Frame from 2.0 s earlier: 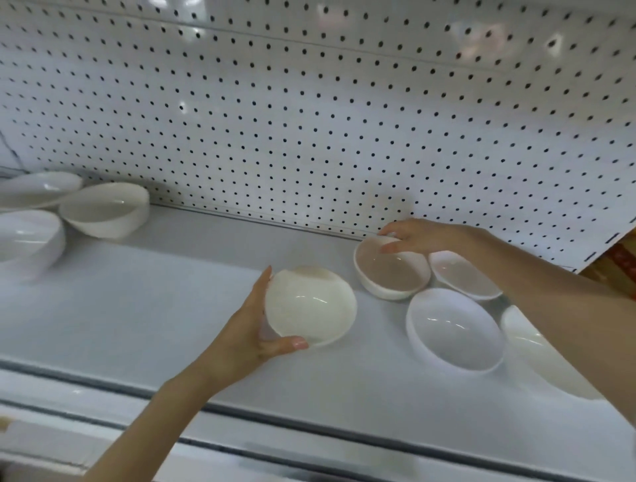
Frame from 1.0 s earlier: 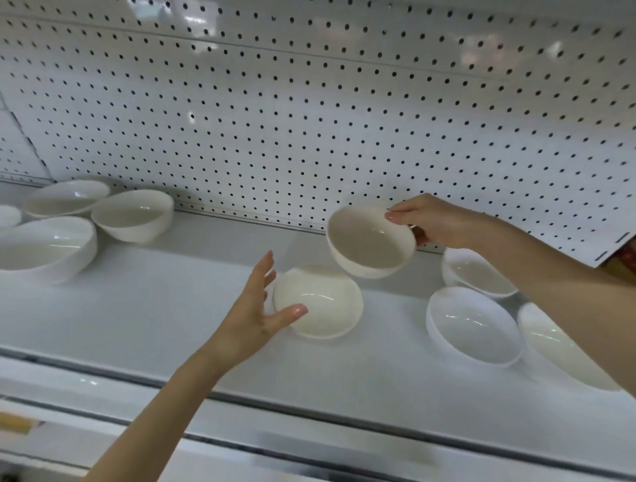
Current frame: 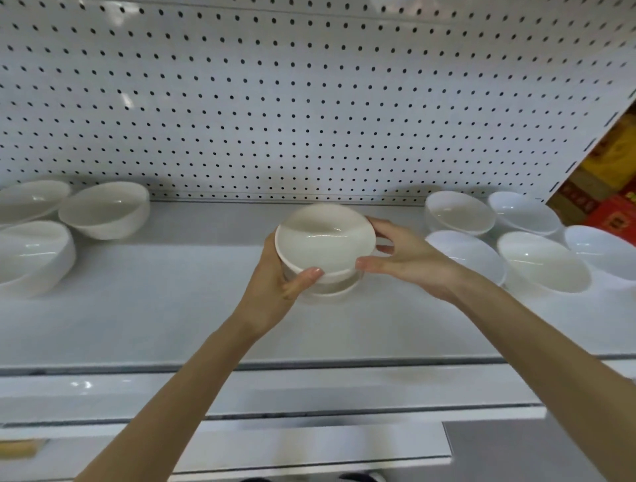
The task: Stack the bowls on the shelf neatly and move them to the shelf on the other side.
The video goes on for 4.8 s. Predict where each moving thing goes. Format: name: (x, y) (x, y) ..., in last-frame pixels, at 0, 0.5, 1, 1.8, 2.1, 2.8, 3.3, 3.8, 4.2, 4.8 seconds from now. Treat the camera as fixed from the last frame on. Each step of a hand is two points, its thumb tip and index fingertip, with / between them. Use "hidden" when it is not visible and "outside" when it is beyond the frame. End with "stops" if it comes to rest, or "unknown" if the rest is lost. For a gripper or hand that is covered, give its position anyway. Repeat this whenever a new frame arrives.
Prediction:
cream ceramic bowl: (325, 242) (318, 252) (351, 249) (403, 243) stops
off-white ceramic bowl: (459, 215) (459, 215) (459, 215) (459, 215) (459, 215) (460, 214) (445, 162) (394, 198) (384, 203) (376, 214)
left hand: (313, 269)/(294, 226) (317, 274)/(290, 228) (348, 274)/(323, 230) (374, 265)/(327, 222) (362, 257)/(314, 220) (377, 259)/(307, 238) (364, 210)/(333, 193) (400, 220)/(347, 175) (380, 223)/(340, 182) (368, 231)/(340, 191)
right hand: (347, 264)/(345, 219) (336, 277)/(343, 223) (365, 281)/(361, 237) (438, 201)/(433, 183) (442, 200)/(434, 194) (445, 192)/(439, 193) (452, 130)/(442, 129) (405, 177)/(401, 181) (403, 221)/(390, 185) (397, 239)/(382, 191)

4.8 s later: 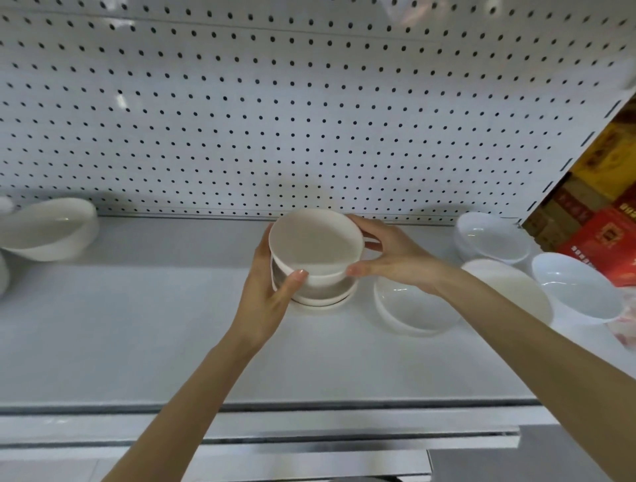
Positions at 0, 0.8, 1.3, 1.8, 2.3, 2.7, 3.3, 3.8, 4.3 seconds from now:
cream ceramic bowl: (322, 305) (322, 305) (314, 310) (237, 321) (84, 353) (51, 351) stops
cream ceramic bowl: (322, 295) (322, 295) (313, 301) (221, 314) (65, 346) (43, 342) stops
off-white ceramic bowl: (316, 246) (317, 258) (314, 259) (214, 272) (8, 307) outside stops
cream ceramic bowl: (50, 229) (50, 229) (50, 229) (50, 229) (50, 229) (50, 229) (50, 229) (81, 187) (23, 231)
left hand: (304, 267)/(283, 219) (306, 280)/(280, 240) (285, 259)/(289, 241) (182, 260)/(201, 247) outside/(4, 281) outside outside outside outside
right hand: (337, 275)/(330, 219) (344, 288)/(344, 226) (333, 294)/(341, 225) (242, 310)/(257, 237) (65, 343)/(74, 259) (57, 269)/(82, 229) (50, 222)/(46, 260) (72, 192)/(90, 207) (15, 221)/(17, 240)

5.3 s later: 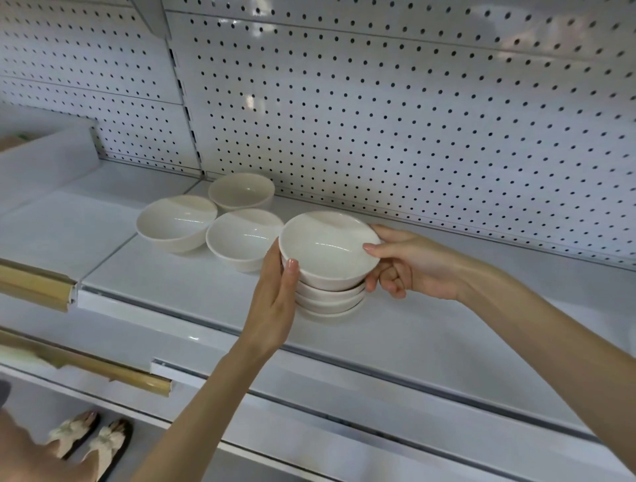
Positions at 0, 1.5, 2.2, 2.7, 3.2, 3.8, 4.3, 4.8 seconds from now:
cream ceramic bowl: (329, 314) (508, 378) outside hidden hidden hidden hidden hidden
cream ceramic bowl: (329, 305) (516, 369) hidden hidden hidden hidden hidden hidden
off-white ceramic bowl: (329, 295) (558, 371) hidden hidden hidden hidden hidden hidden
cream ceramic bowl: (329, 249) (547, 299) hidden hidden hidden hidden hidden hidden
left hand: (293, 255)/(297, 226) (455, 258)/(515, 264) unknown
right hand: (358, 246)/(344, 237) outside/(616, 285) unknown

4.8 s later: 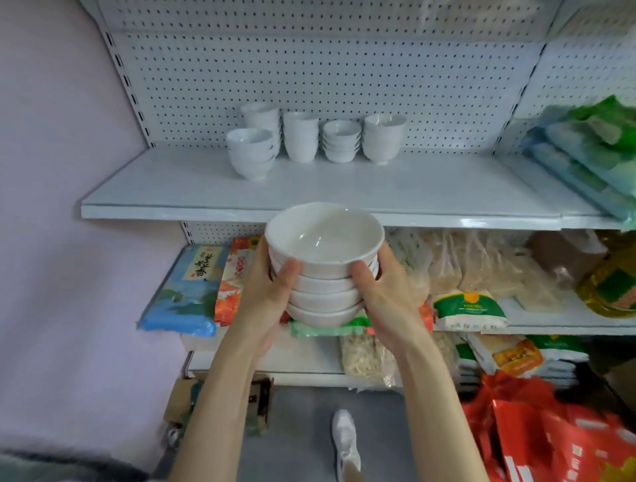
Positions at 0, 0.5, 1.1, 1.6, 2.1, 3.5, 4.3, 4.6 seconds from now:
cream ceramic bowl: (324, 318) (326, 186) (308, 175) (306, 174) (302, 174) (298, 165) hidden hidden
cream ceramic bowl: (324, 302) (325, 179) (307, 170) (305, 171) (303, 171) (298, 161) hidden hidden
off-white ceramic bowl: (324, 286) (323, 171) (307, 166) (305, 167) (303, 167) (298, 157) hidden hidden
cream ceramic bowl: (324, 240) (321, 146) (306, 145) (303, 146) (303, 146) (300, 137) hidden hidden
left hand: (308, 264)/(297, 225) (310, 140)/(301, 150) (298, 137)/(288, 144) (298, 136)/(287, 140) (280, 142)/(281, 152) (291, 145)/(283, 149) (151, 402)/(46, 378) unknown
right hand: (340, 262)/(350, 223) (332, 155)/(333, 139) (317, 158)/(318, 148) (308, 154)/(315, 153) (307, 176)/(319, 164) (303, 164)/(318, 149) (210, 341)/(136, 303) unknown

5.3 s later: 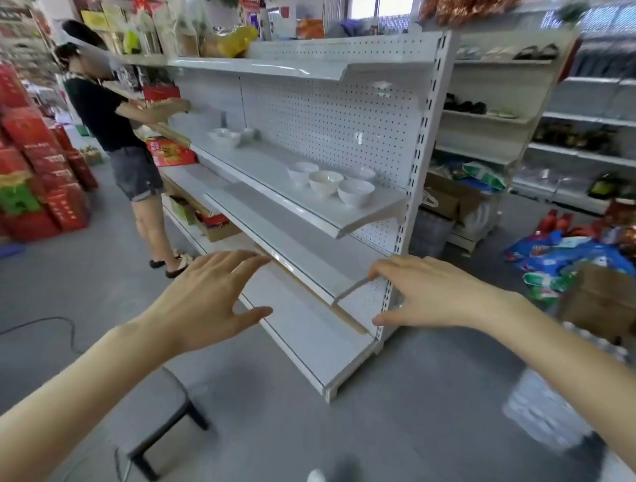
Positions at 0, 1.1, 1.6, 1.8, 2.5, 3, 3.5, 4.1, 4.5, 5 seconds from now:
white ceramic bowl: (302, 173) (302, 173) (302, 173) (302, 173) (284, 164) (279, 166) (285, 171) (300, 175) (292, 182) (292, 182)
ivory ceramic bowl: (326, 183) (326, 183) (326, 183) (326, 183) (310, 168) (306, 154) stops
white speckled ceramic bowl: (356, 192) (356, 192) (356, 192) (356, 192) (356, 192) (356, 192) (356, 192) (356, 192) (356, 190) (313, 164)
left hand: (275, 310)/(266, 262) (278, 159)/(294, 152) (290, 174)/(309, 157) (290, 175)/(310, 160) (275, 170)/(287, 151) (270, 174)/(275, 161) (277, 177)/(283, 165) (293, 181)/(301, 170) (291, 166)/(298, 163) (294, 145)/(305, 144)
right hand: (368, 318)/(362, 272) (304, 175)/(326, 169) (308, 183)/(334, 171) (309, 182)/(335, 170) (302, 175)/(325, 162) (303, 163)/(321, 159) (324, 177)/(334, 174) (352, 188)/(360, 197) (351, 192)/(358, 196) (315, 167)/(313, 168)

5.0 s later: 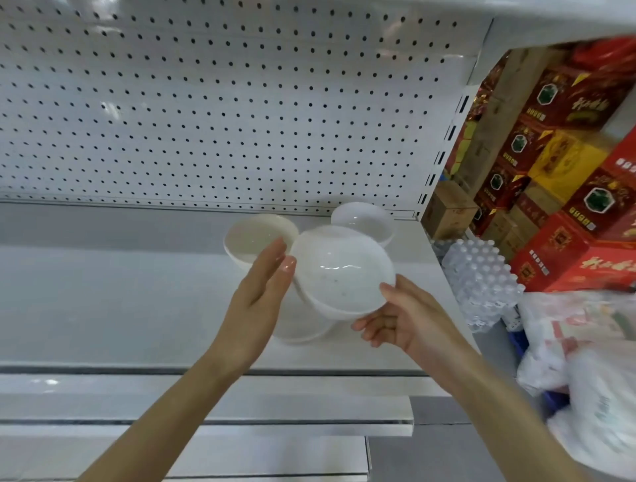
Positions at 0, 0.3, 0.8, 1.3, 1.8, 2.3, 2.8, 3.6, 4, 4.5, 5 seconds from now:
white ceramic bowl: (300, 324) (300, 324) (300, 324) (300, 324) (300, 324) (300, 324) (300, 324) (300, 324) (323, 324) (564, 443) hidden
white speckled ceramic bowl: (342, 272) (301, 287) (299, 294) (299, 294) (299, 294) (299, 294) (299, 294) (299, 294) (300, 333) (444, 405) outside
white ceramic bowl: (364, 221) (364, 221) (364, 221) (364, 221) (363, 228) (333, 218) (297, 274) (298, 283) (300, 284) (469, 350) outside
left hand: (286, 259)/(290, 231) (263, 274)/(274, 252) (264, 285)/(271, 263) (256, 281)/(258, 260) (264, 266)/(265, 251) (249, 226)/(250, 199) (245, 257)/(263, 244) (243, 270)/(257, 251) (245, 271)/(274, 260) (412, 296)/(451, 317) outside
right hand: (376, 287)/(362, 288) (337, 293)/(321, 290) (335, 292)/(318, 276) (372, 246)/(390, 244) (368, 237)/(369, 243) (362, 233)/(341, 240) (333, 253)/(315, 257) (332, 273)/(335, 245) (358, 269)/(325, 255) (565, 385)/(528, 336) unknown

